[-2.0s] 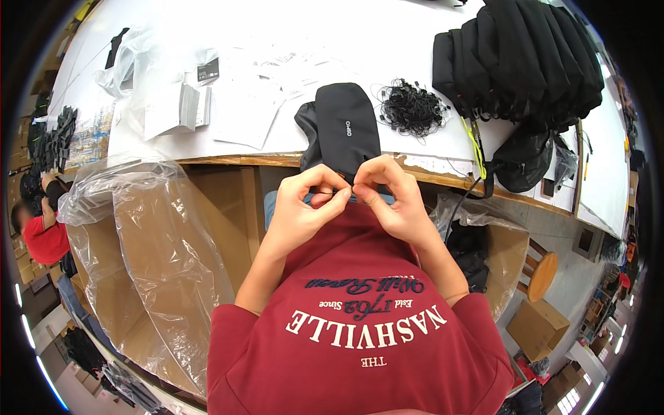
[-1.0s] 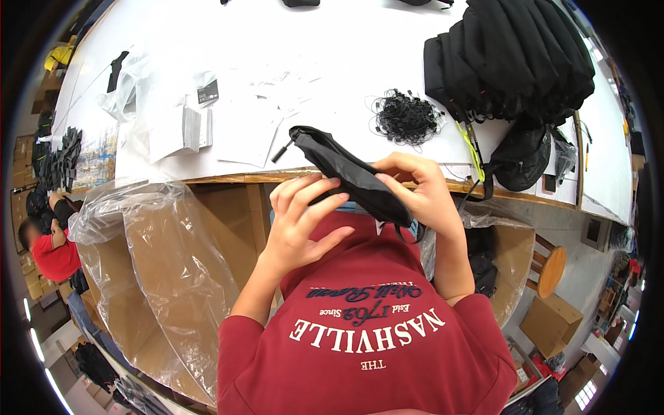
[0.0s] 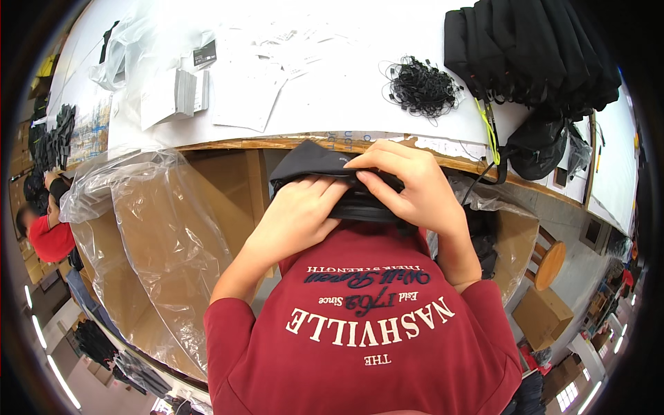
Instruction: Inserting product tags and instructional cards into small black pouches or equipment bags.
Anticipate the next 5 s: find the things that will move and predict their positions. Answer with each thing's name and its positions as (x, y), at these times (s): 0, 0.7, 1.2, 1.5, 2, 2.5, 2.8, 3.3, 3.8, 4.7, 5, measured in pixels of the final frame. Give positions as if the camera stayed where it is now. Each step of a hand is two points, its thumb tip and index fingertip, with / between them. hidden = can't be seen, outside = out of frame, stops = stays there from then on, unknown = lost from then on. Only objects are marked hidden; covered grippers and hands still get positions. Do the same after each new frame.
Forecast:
black zip pouch with logo: (334, 178) (343, 154) (340, 156) (340, 161) (329, 181) (312, 173) (310, 175) (292, 180) (330, 179) (362, 170) (360, 168)
black and white product tag: hidden hidden hidden hidden hidden (381, 196) (368, 213) (417, 146) (407, 98) hidden hidden
left hand: (332, 217)/(343, 187) (324, 187)/(338, 169) (319, 179)/(336, 164) (319, 183)/(333, 170) (336, 215)/(355, 194) (301, 188)/(301, 169) (301, 192)/(304, 171) (283, 194)/(275, 187) (330, 206)/(325, 195) (348, 185)/(350, 175) (344, 168)/(341, 159)
right hand: (366, 176)/(356, 167) (387, 156)/(381, 145) (381, 164)/(371, 153) (378, 169)/(368, 157) (357, 169)/(351, 160) (368, 201)/(365, 192) (357, 219)/(363, 203) (418, 151)/(418, 147) (412, 94)/(397, 101) (368, 175)/(379, 167) (375, 185)/(381, 167)

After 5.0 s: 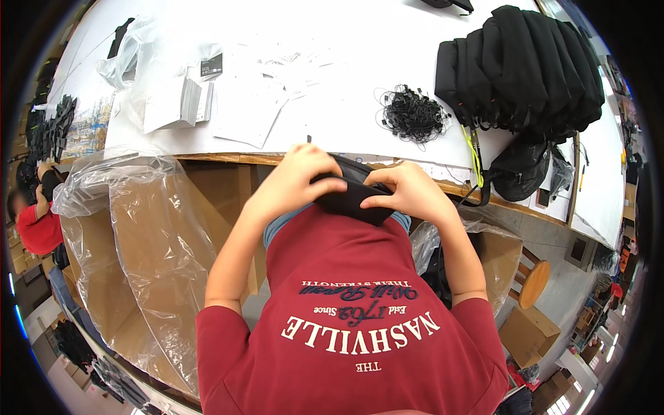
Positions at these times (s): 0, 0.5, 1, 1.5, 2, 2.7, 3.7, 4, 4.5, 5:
black zip pouch with logo: (351, 189) (341, 186) (348, 169) (353, 167) (335, 161) (340, 170) (326, 134) (338, 145) (356, 174) (501, 147)
small white sachet: hidden (308, 87) (372, 163) hidden hidden hidden hidden hidden hidden hidden
left hand: (336, 189)/(334, 180) (310, 94)/(304, 86) (353, 154)/(356, 136) (345, 137)/(339, 118) (325, 132)/(336, 124) (339, 133)/(350, 137) (299, 120)/(317, 115) (278, 131)/(293, 118) (302, 178)/(304, 155) (269, 141)/(278, 124)
right hand: (365, 205)/(370, 189) (368, 204)/(375, 192) (376, 187)/(379, 177) (388, 172)/(395, 161) (389, 139)/(396, 124) (376, 185)/(375, 178) (342, 217)/(324, 182) (363, 183)/(363, 137) (402, 191)/(412, 159) (533, 200)/(542, 188)

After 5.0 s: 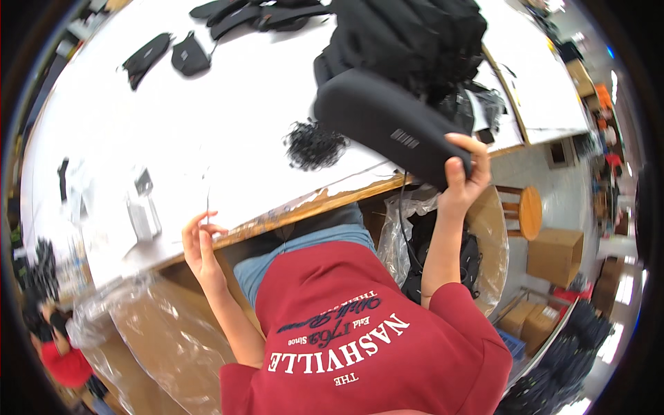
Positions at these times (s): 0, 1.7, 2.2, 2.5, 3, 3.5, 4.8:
black zip pouch with logo: (392, 127) outside stops
black and white product tag: (189, 197) (189, 197) (193, 203) (189, 204) (184, 198) (188, 197) (260, 221)
black tag string: hidden hidden hidden hidden (321, 124) (290, 172) (275, 203)
left hand: (203, 231)/(204, 213) (108, 412)/(216, 408) (214, 205)/(168, 188) (212, 214)/(171, 203) (202, 208)/(164, 200) (198, 216)/(165, 205) (262, 222)/(251, 211)
right hand: (444, 158)/(451, 138) (510, 9)/(537, 14) (310, 159)/(309, 151) (305, 172)/(308, 166) (324, 119)/(333, 118) (310, 156)/(312, 150) (273, 207)/(274, 199)

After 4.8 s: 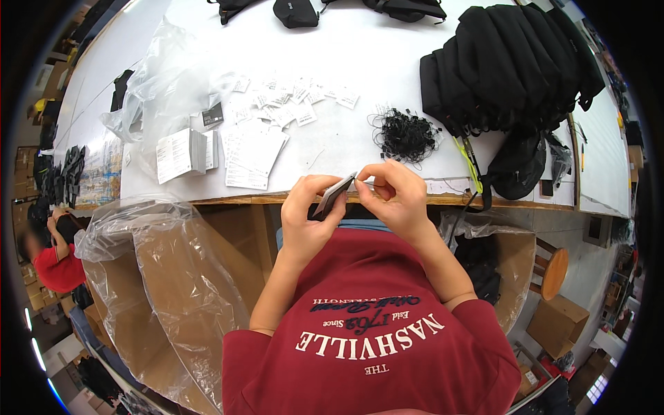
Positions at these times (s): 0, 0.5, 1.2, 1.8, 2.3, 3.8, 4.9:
black and white product tag: (334, 193) (341, 192) (345, 227) (343, 135) (341, 72) (333, 72) (356, 78)
black tag string: (363, 182) (362, 181) (350, 203) (351, 102) hidden hidden hidden
black zip pouch with logo: (237, 4) (237, 4) (237, 4) (237, 4) (237, 4) outside (269, 31)
black zip pouch with logo: (296, 12) (296, 12) (296, 12) (296, 12) (293, 14) outside (273, 67)
black zip pouch with logo: outside outside outside outside outside outside (331, 54)
black zip pouch: (408, 7) (408, 7) (408, 7) (408, 7) (408, 7) (408, 7) (417, 17)
left hand: (341, 195)/(336, 181) (337, 197)/(347, 178) (342, 201)/(345, 206) (290, 85)/(298, 89) (295, 18)/(278, 26) outside (403, 29)/(395, 1)
right hand: (359, 185)/(364, 178) (359, 183)/(365, 177) (354, 208)/(358, 201) (344, 88)/(342, 98) (357, 49)/(355, 53) (342, 52)/(342, 59) (347, 54)/(355, 58)

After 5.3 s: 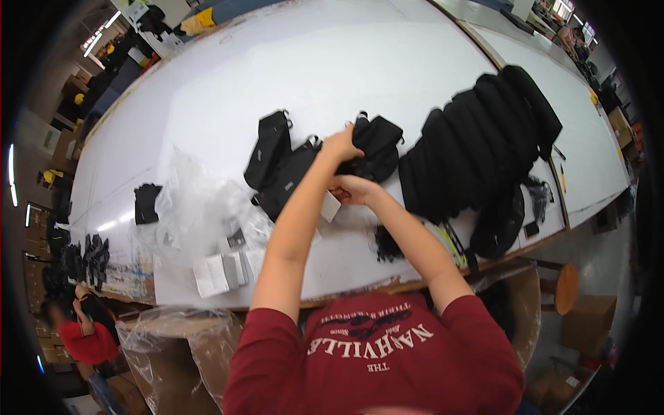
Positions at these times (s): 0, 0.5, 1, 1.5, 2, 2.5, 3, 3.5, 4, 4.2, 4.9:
black and white product tag: (330, 206) (375, 256) hidden hidden hidden (354, 285) (353, 295) (353, 297) (356, 299) (376, 278) (405, 302)
black tag string: hidden (386, 248) (364, 249) (349, 261) (348, 264) (357, 274) (355, 275) (353, 278) (356, 285) hidden hidden
black zip pouch with orange tab: hidden hidden (354, 233) (346, 235) (339, 244) (346, 250) (347, 249) (348, 250) (350, 251) (352, 252) (362, 263)
black zip pouch: (362, 111) (343, 140) stops
left hand: (361, 155)/(351, 126) (353, 190)/(365, 181) (356, 251)/(346, 251) (346, 264)/(346, 259) (319, 269)/(319, 265) (348, 277)/(348, 274) (348, 280)/(345, 277) (347, 282)/(344, 279) (351, 288)/(348, 287) (356, 292)/(353, 291) (377, 320)/(378, 319)
right hand: (322, 183)/(331, 188) (386, 247)/(386, 255) (372, 249)/(374, 249) (355, 270)/(355, 265) (373, 262)/(373, 253) (366, 271)/(366, 268) (363, 275)/(364, 272) (360, 281)/(361, 278) (365, 287)/(363, 284) (376, 259)/(374, 257) (371, 254)/(374, 262)

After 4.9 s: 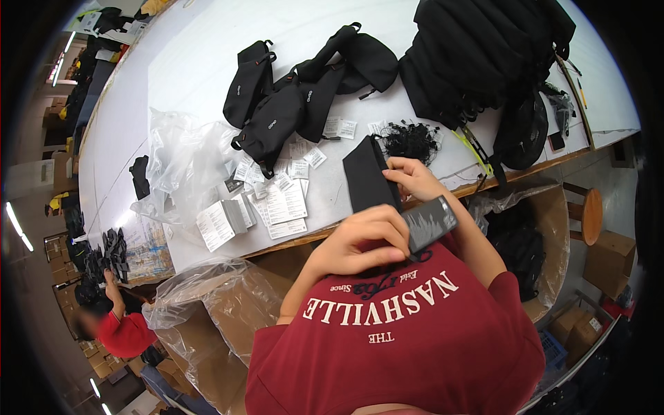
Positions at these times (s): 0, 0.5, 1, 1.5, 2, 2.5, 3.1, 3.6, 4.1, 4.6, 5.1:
black and white product tag: (427, 223) hidden hidden hidden (393, 211) (444, 137) (411, 115) hidden hidden hidden hidden
black zip pouch with orange tab: (371, 182) (355, 171) (356, 175) (354, 199) (336, 189) (349, 217) (364, 209) (381, 189) (381, 193) (368, 187) (348, 211)
small white sachet: (314, 158) (314, 158) (314, 158) (314, 158) (314, 158) (314, 158) (314, 158) (314, 158) (313, 159) (375, 192) hidden
left hand: (397, 249)/(398, 247) (332, 178)/(334, 174) (340, 182)/(349, 172) (331, 198)/(323, 190) (320, 197)/(307, 195) (337, 229)/(330, 223) (359, 236)/(361, 219) (375, 210)/(374, 199) (317, 161)/(308, 149) (350, 183)/(334, 163) (337, 214)/(334, 195)
right hand: (382, 171)/(388, 180) (373, 170)/(379, 164) (374, 177)/(383, 173) (386, 194)/(370, 191) (388, 227)/(377, 200) (441, 147)/(439, 144) (417, 106)/(408, 121) (385, 180)/(402, 180) (405, 214)/(427, 202) (396, 211)/(406, 201) (401, 208)/(404, 217)

